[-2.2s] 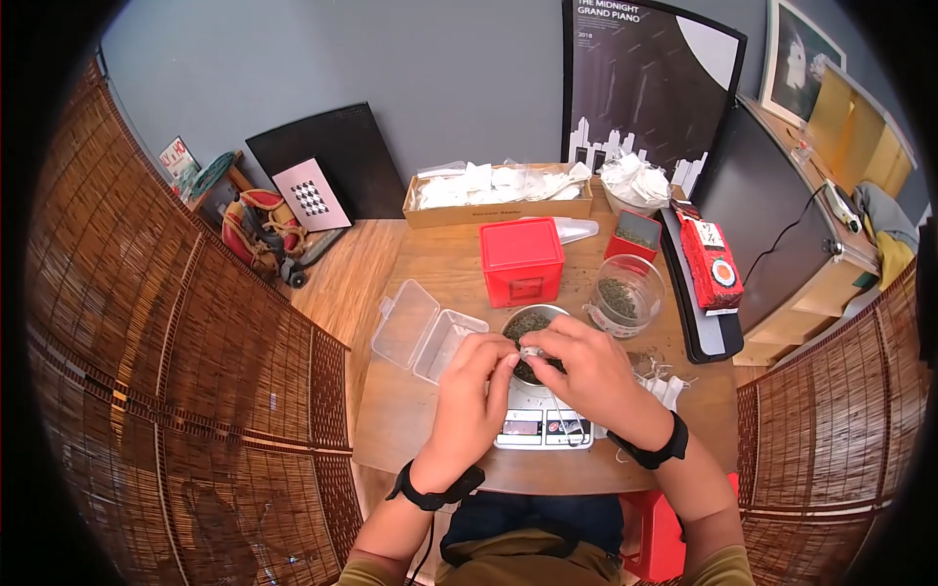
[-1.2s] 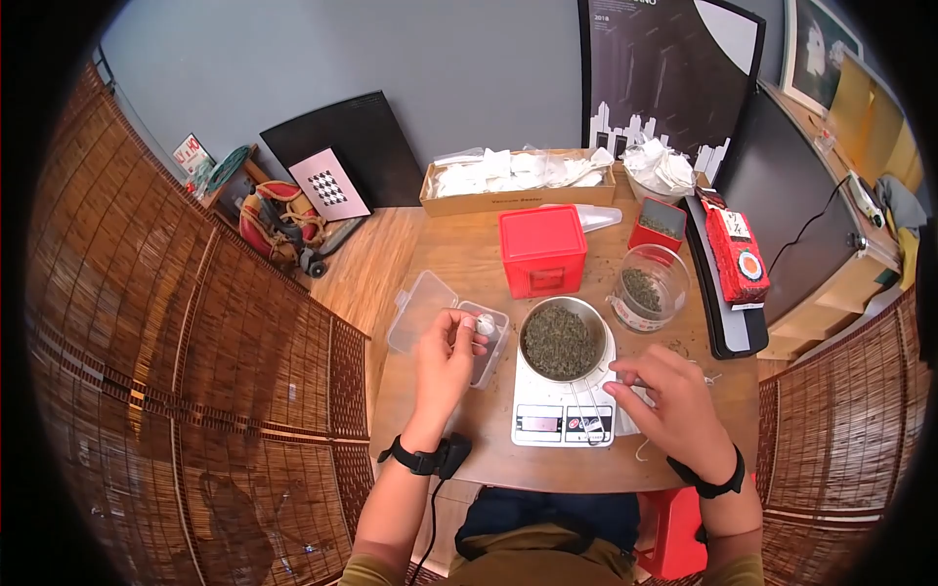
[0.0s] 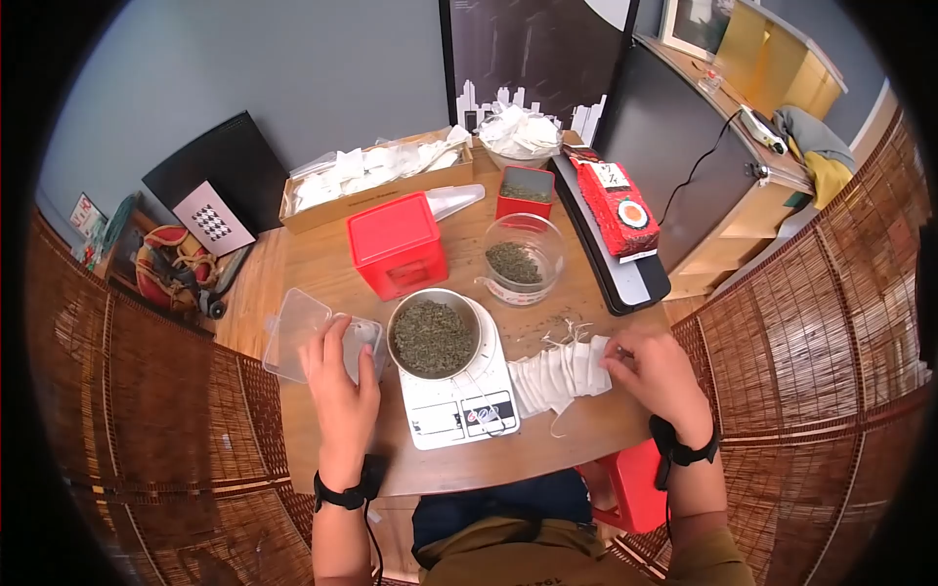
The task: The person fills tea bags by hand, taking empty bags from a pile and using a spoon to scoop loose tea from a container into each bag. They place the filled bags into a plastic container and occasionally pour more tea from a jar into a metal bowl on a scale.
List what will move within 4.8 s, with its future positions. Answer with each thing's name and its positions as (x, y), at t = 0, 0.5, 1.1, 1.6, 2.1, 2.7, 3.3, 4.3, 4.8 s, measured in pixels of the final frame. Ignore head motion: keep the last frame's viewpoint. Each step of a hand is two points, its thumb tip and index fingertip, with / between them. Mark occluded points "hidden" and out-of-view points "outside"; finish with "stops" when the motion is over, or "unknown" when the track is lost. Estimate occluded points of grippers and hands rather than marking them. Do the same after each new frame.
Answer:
white drawstring tea bag: (599, 363) (599, 363) (607, 361) (438, 392) (447, 394) (447, 368) (433, 371) (450, 385) (441, 374)
left hand: (356, 349)/(343, 316) (357, 351)/(341, 319) (359, 350)/(341, 319) (450, 423)/(415, 380) (452, 420)/(439, 367) (438, 408)/(439, 385) (434, 401)/(430, 393) (408, 387)/(415, 384) (402, 381)/(409, 381)
right hand: (606, 358)/(614, 353) (608, 352)/(611, 341) (626, 367)/(633, 355) (478, 427)/(450, 406) (469, 428)/(464, 414) (468, 405)/(470, 396) (461, 397)/(462, 386) (473, 405)/(453, 364) (474, 386)/(478, 369)

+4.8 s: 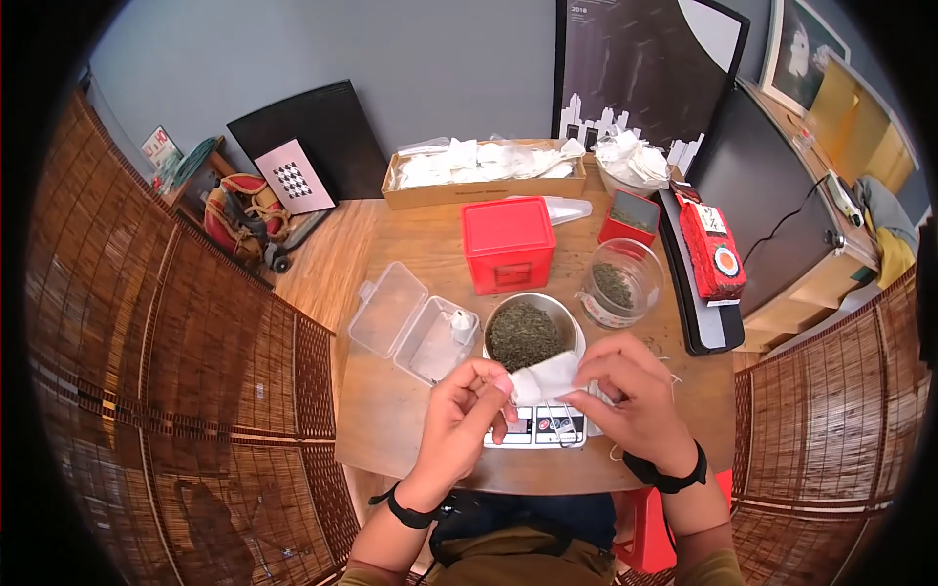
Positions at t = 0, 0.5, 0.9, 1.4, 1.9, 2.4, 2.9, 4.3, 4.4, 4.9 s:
white drawstring tea bag: (544, 379) (479, 342) (498, 354) (509, 353) (516, 354) (530, 353) (528, 354) (535, 356) (537, 360) (527, 357)
metal spoon: hidden (609, 361) (575, 360) (586, 350) (591, 341) (595, 325) (589, 328) (599, 306) hidden hidden
left hand: (502, 379)/(508, 380) (452, 353)/(457, 358) (477, 355)/(479, 362) (487, 351)/(490, 359) (496, 347)/(498, 358) (513, 339)/(517, 351) (511, 336)/(515, 346) (522, 349)/(522, 358) (525, 353)/(525, 360) (531, 370)/(526, 367)
right hand: (572, 397)/(583, 381) (659, 346)/(638, 351) (606, 346)/(603, 349) (621, 354)/(606, 345) (642, 339)/(618, 337) (662, 311)/(634, 313) (637, 324)/(614, 321) (602, 337)/(602, 329) (576, 340)/(575, 331) (548, 359)/(552, 349)

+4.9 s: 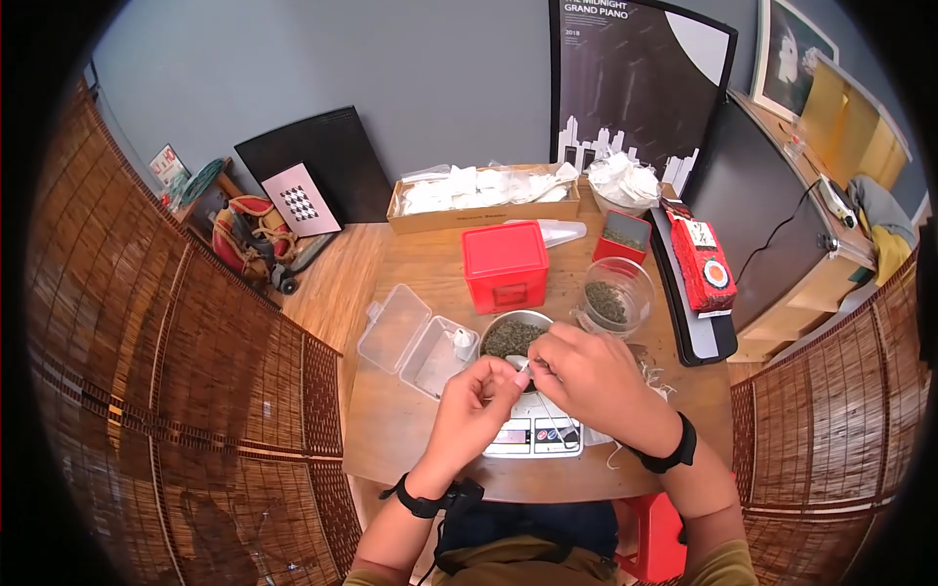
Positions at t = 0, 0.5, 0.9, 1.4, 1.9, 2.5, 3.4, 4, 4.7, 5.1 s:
white drawstring tea bag: (522, 369) (523, 372) (515, 372) (521, 379) (482, 352) (476, 345) (465, 351) (508, 364) (512, 363) (519, 365)
metal spoon: hidden hidden hidden hidden (587, 345) (571, 382) (565, 356) (588, 341) (584, 345) (595, 333)
left hand: (526, 381)/(522, 378) (532, 388)/(526, 352) (523, 384)/(508, 376) (513, 382)/(511, 390) (461, 354)/(468, 361) (462, 356)/(472, 354) (446, 359)/(457, 358) (495, 363)/(500, 369) (501, 357)/(508, 366) (511, 356)/(511, 370)
right hand: (541, 370)/(545, 361) (538, 365)/(544, 353) (529, 370)/(541, 358) (526, 369)/(537, 357) (604, 339)/(593, 329) (597, 417)/(586, 394) (583, 373)/(578, 365) (607, 357)/(606, 346) (620, 337)/(607, 339) (639, 319)/(626, 322)

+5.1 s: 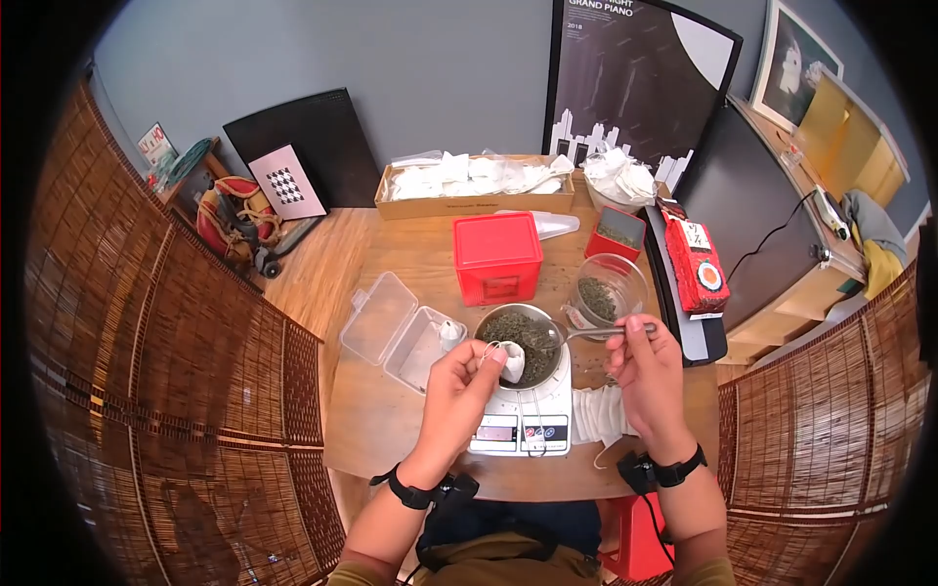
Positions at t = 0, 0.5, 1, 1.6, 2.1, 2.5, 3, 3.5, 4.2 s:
metal spoon: (589, 331) (578, 335) (589, 345) (571, 342) (583, 336) (581, 332) (572, 346) stops
right hand: (635, 319)/(620, 321) (610, 330)/(600, 329) (598, 360)/(598, 350) (593, 345)/(586, 342) (619, 326)/(606, 329) (622, 323)/(607, 323) (603, 354)/(594, 345) (596, 368)/(591, 357) (588, 360)/(588, 356)

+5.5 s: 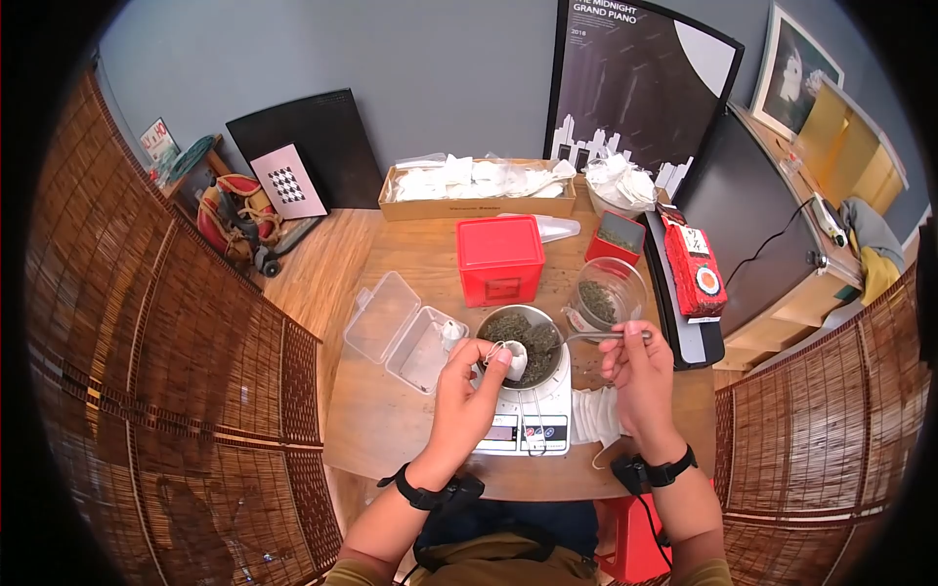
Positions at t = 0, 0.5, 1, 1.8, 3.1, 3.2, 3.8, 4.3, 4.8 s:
metal spoon: (586, 335) (580, 333) (572, 354) (572, 341) (581, 334) (579, 337) (569, 363) (570, 346) (574, 351)
right hand: (632, 323)/(616, 328) (618, 321)/(602, 324) (593, 361)/(590, 352) (592, 347)/(587, 342) (620, 323)/(600, 327) (612, 333)/(596, 332) (578, 385)/(584, 370) (589, 363)/(589, 350) (600, 344)/(588, 347)

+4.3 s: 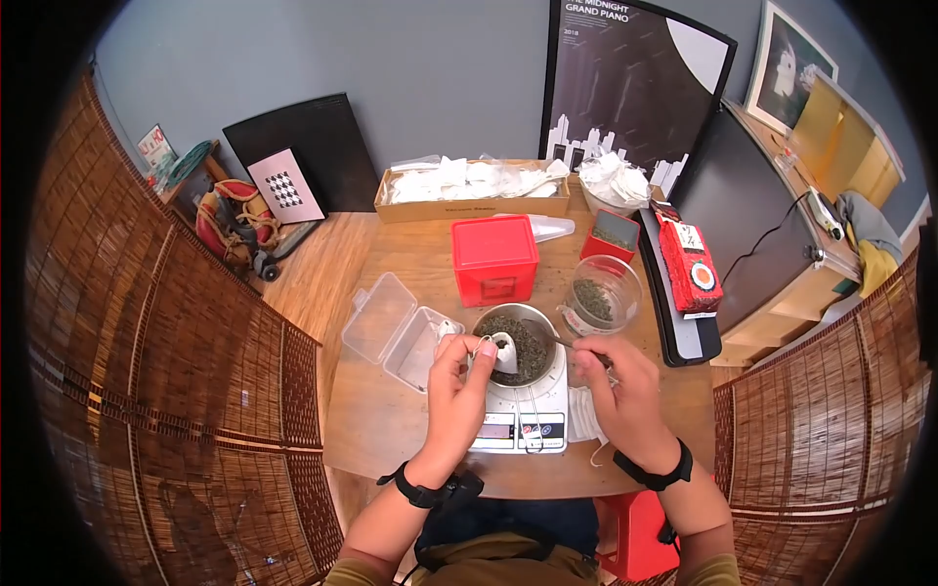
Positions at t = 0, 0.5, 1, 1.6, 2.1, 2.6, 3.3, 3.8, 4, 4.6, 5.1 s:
metal spoon: (564, 343) (570, 348) (582, 336) (574, 338) (578, 342) (568, 344) (578, 329) (571, 345) (567, 353) (571, 344) (582, 363)
right hand: (583, 359)/(583, 346) (595, 341)/(584, 344) (623, 328)/(607, 332) (610, 333)/(596, 334) (587, 354)/(586, 345) (593, 340)/(581, 342) (620, 320)/(601, 323) (596, 352)/(586, 345) (587, 364)/(581, 353) (586, 358)/(581, 349) (599, 380)/(592, 370)

